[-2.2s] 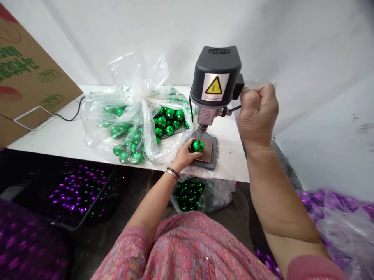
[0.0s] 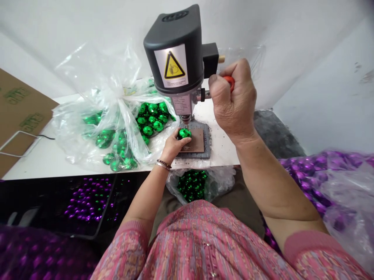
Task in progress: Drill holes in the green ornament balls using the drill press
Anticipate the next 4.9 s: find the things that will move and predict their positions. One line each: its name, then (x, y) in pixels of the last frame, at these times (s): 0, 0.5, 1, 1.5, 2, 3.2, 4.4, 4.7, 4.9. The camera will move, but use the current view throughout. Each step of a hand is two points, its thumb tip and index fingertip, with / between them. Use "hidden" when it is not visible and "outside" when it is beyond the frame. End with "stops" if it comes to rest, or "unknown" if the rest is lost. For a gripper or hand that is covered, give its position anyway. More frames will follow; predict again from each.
shiny green ornament ball: hidden hidden hidden hidden hidden hidden (178, 137) (183, 135) (186, 136)
drill press lever with red knob: (217, 89) (218, 91) (215, 105) (213, 112) (212, 107) (213, 92) (211, 78) stops
right hand: (208, 76)/(222, 87) (212, 78)/(222, 89) (211, 104)/(216, 107) (209, 119)/(213, 117) (211, 106)/(216, 111) (212, 83)/(219, 90) (215, 34)/(216, 54) (216, 34)/(215, 53) (216, 34)/(213, 53)

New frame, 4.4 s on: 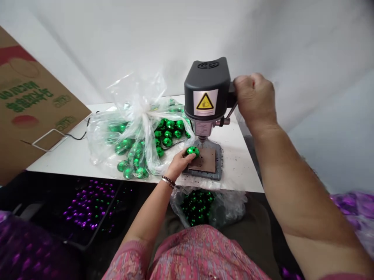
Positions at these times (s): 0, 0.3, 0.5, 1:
shiny green ornament ball: (192, 152) (197, 151) (200, 153) (202, 154)
drill press lever with red knob: (233, 107) (234, 107) (234, 108) (237, 114)
left hand: (195, 153)/(194, 148) (201, 155)/(196, 146) (204, 158)/(199, 147) (205, 161)/(201, 146)
right hand: (241, 76)/(240, 91) (241, 77)/(240, 90) (241, 76)/(238, 90) (236, 98)/(247, 108)

